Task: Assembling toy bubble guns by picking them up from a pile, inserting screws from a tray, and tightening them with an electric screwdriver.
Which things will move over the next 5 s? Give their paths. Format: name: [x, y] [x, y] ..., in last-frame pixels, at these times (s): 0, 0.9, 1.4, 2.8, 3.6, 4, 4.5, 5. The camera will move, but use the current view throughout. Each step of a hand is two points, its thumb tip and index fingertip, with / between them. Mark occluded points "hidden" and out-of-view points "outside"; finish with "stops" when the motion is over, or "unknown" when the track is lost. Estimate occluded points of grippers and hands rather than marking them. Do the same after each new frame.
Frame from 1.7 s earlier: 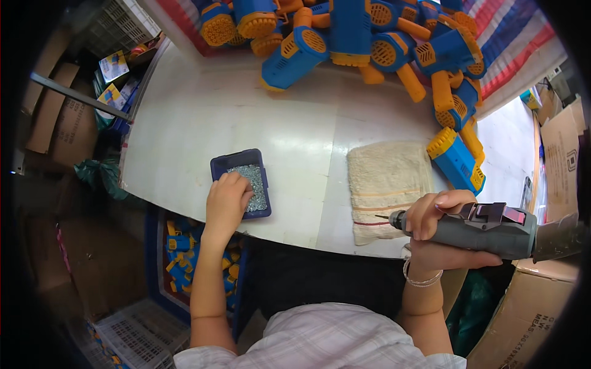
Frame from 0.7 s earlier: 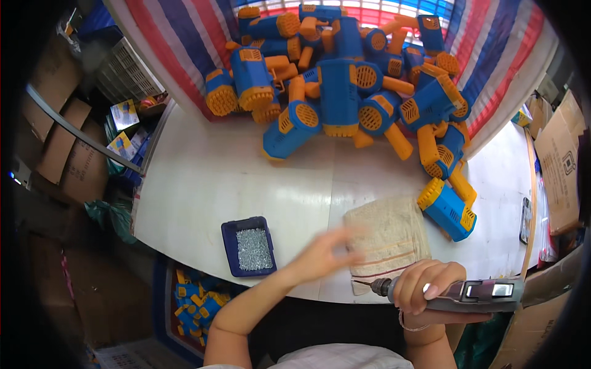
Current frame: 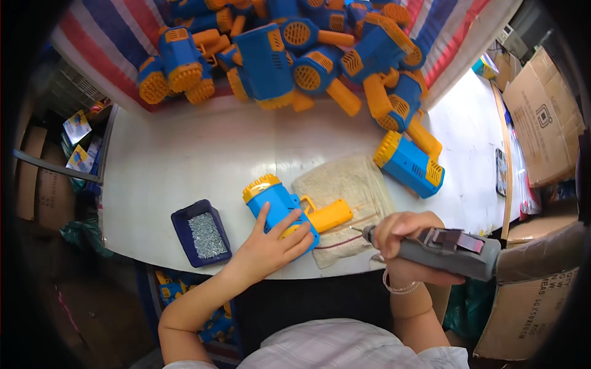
grey electric screwdriver: [439, 251] [446, 235] [402, 247] [450, 262] [403, 205] [397, 203] [385, 171] [448, 223]
blue and orange bubble gun: [282, 210] [265, 220] [156, 310] hidden hidden hidden hidden hidden
blue and orange bubble gun: [265, 63] [265, 63] [265, 63] [278, 133] [269, 218] [268, 219] [267, 221] [188, 246]
left hand: [291, 248]/[311, 237] [276, 257]/[286, 250] [209, 244]/[208, 235] [291, 146]/[266, 116] [287, 254]/[292, 250] [289, 253]/[296, 249] [289, 254]/[294, 252] [224, 271]/[218, 277]
right hand: [465, 281]/[400, 227] [478, 269]/[419, 179] [451, 277]/[365, 226] [483, 294]/[416, 243] [436, 239]/[362, 200] [437, 230]/[361, 199] [423, 185]/[349, 180] [489, 257]/[414, 175]

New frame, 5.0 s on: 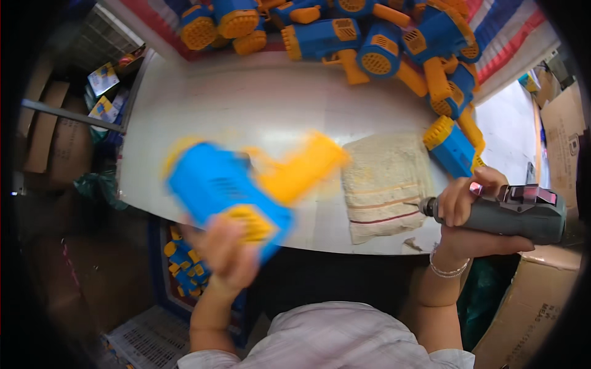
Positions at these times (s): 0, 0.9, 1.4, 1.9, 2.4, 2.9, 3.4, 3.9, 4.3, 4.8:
grey electric screwdriver: [499, 214] [469, 244] [472, 257] [485, 245] [496, 249] [466, 231] [451, 217] [489, 227] [473, 232] [473, 259]
blue and orange bubble gun: [321, 39] [321, 39] [321, 39] [323, 40] [341, 93] [310, 188] [310, 188] [148, 213] hidden hidden
left hand: [256, 233]/[253, 238] [249, 192]/[247, 194] [361, 226]/[362, 221] [343, 89]/[354, 77] [360, 67]/[361, 52] [363, 207]/[361, 185] [366, 205]/[364, 185] [220, 203]/[206, 164] [246, 199]/[240, 195] [262, 203]/[262, 196]
right hand: [526, 256]/[476, 160] [510, 290]/[439, 222] [505, 297]/[436, 237] [513, 285]/[455, 221] [518, 288]/[473, 220] [458, 232]/[430, 199] [469, 256]/[414, 196] [514, 265]/[472, 180] [504, 274]/[447, 199] [508, 302]/[444, 242]

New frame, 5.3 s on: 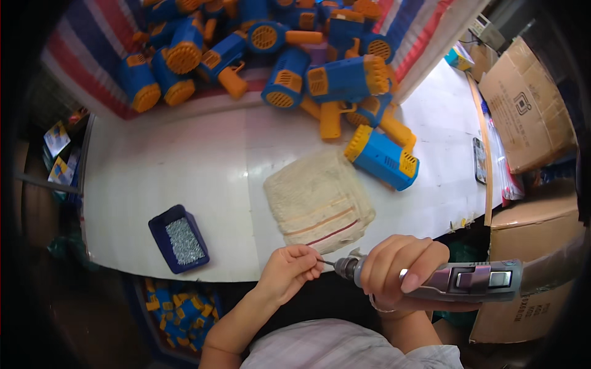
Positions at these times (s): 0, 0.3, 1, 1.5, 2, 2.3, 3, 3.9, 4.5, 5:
grey electric screwdriver: [439, 279] [465, 274] [410, 235] [385, 207] [404, 210] [398, 208] [413, 209] [398, 259] [437, 255] [463, 246]
blue and orange bubble gun: [382, 158] [391, 159] [262, 226] [264, 225] [264, 226] [263, 227] [153, 248] hidden hidden hidden
left hand: [313, 258]/[321, 254] [380, 181]/[390, 147] [266, 242]/[288, 233] [269, 242]/[289, 234] [267, 244]/[288, 234] [267, 244]/[288, 235] [164, 267]/[163, 246] [234, 240]/[232, 241] [333, 247]/[330, 242] [397, 126]/[394, 100]
right hand: [483, 303]/[407, 283] [496, 303]/[433, 269] [429, 269]/[370, 211] [419, 245]/[351, 194] [433, 250]/[359, 190] [430, 244]/[356, 192] [453, 247]/[383, 157] [455, 289]/[365, 240] [480, 292]/[397, 246] [495, 278]/[436, 226]

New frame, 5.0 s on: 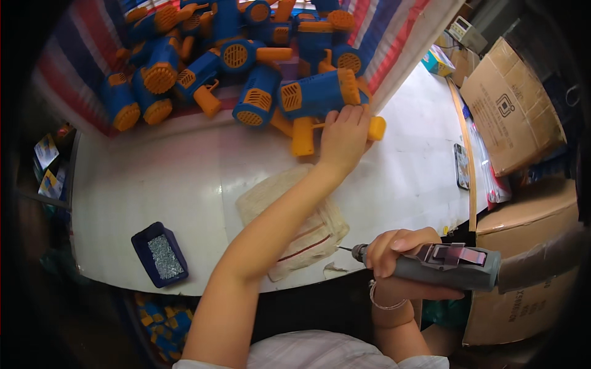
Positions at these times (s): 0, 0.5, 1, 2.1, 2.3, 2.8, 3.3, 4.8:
grey electric screwdriver: [432, 263] [418, 271] [367, 272] [362, 252] [352, 269] [330, 287] [353, 285] [374, 263]
blue and orange bubble gun: [351, 126] [244, 182] [232, 223] [105, 317] hidden hidden hidden hidden
blue and orange bubble gun: [319, 94] [207, 147] [172, 211] [172, 211] [172, 211] [172, 211] [172, 211] [218, 235]
left hand: [370, 140]/[367, 114] [272, 221]/[274, 191] [279, 241]/[280, 231] [144, 299]/[131, 278] [177, 259]/[175, 254] [173, 255]/[172, 257] [261, 269]/[261, 265] [275, 244]/[272, 231]
right hand: [471, 294]/[402, 244] [458, 303]/[388, 254] [398, 307]/[325, 249] [416, 283]/[328, 231] [415, 300]/[313, 252] [398, 317]/[291, 281] [421, 312]/[330, 285] [407, 300]/[328, 238]

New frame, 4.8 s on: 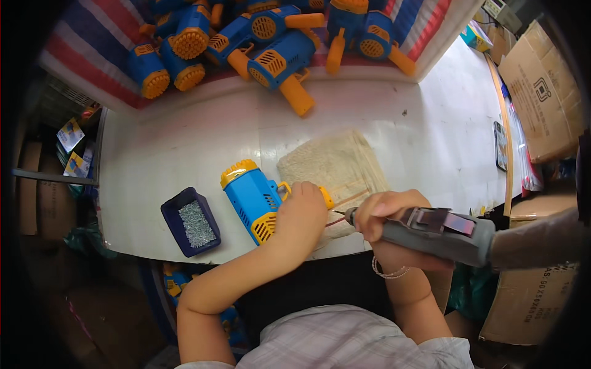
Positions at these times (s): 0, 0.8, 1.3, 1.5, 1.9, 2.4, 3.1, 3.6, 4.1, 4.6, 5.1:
grey electric screwdriver: [425, 232] [401, 219] [409, 219] [392, 230] [396, 244] [387, 254] [442, 231] [441, 232] [402, 215] [405, 200] [467, 118]
blue and orange bubble gun: [253, 201] [255, 200] [146, 281] hidden hidden hidden hidden hidden hidden hidden hidden
blue and orange bubble gun: [282, 60] [282, 60] [282, 60] [282, 60] [282, 60] [282, 60] [282, 60] [248, 142] [264, 225] [265, 226] [189, 334]
left hand: [313, 211]/[310, 197] [320, 213]/[314, 194] [125, 263]/[101, 250] [158, 252]/[153, 239] [203, 224]/[196, 226] [305, 238]/[306, 228] [327, 205]/[333, 186] [312, 161]/[307, 144] [327, 212]/[313, 197] [329, 212]/[314, 196] [208, 311]/[192, 274]
right hand: [456, 275]/[377, 203] [449, 260]/[376, 185] [465, 250]/[389, 170] [454, 260]/[367, 185] [462, 278]/[368, 215] [457, 292]/[352, 240] [486, 270]/[399, 226] [475, 266]/[397, 208] [428, 250]/[358, 190] [446, 235]/[371, 173] [481, 151]/[411, 77]

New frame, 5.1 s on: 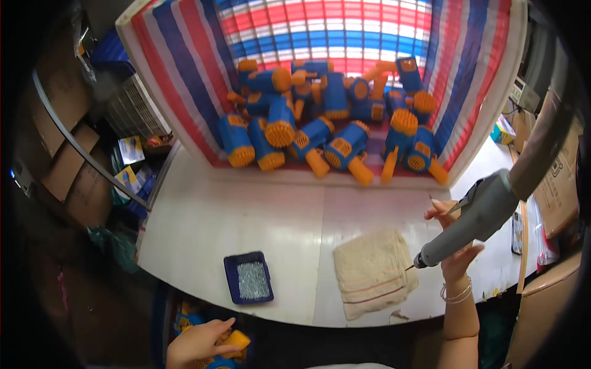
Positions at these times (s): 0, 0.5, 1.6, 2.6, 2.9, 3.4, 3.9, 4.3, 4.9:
grey electric screwdriver: [469, 221] [486, 188] [486, 188] [486, 188] [486, 188] [467, 258] [417, 294] [420, 303] [433, 313]
blue and orange bubble gun: [268, 79] [268, 79] [268, 79] [300, 123] [316, 294] [307, 274] [308, 279] stops
blue and orange bubble gun: [235, 139] [235, 139] [252, 182] [259, 179] stops
blue and orange bubble gun: [311, 137] [311, 137] [311, 137] [343, 153] [341, 158] stops
blue and orange bubble gun: [346, 145] [346, 145] [346, 145] [366, 176] [358, 180] stops
blue and orange bubble gun: [420, 150] [420, 150] [420, 150] [440, 211] stops
left hand: [242, 347]/[236, 315] [219, 129]/[222, 135] [254, 97]/[258, 104] [283, 141]/[268, 116] [319, 272]/[329, 253] [327, 305]/[342, 292] [263, 285]/[260, 281] [298, 299]/[298, 294] [351, 322]/[359, 317]
right hand: [477, 241]/[441, 194] [444, 134]/[445, 141] [430, 103]/[423, 108] [438, 146]/[431, 134] [523, 197]/[483, 158] [473, 264]/[449, 244] [422, 301]/[400, 292] [446, 318]/[408, 302] [459, 325]/[425, 326]

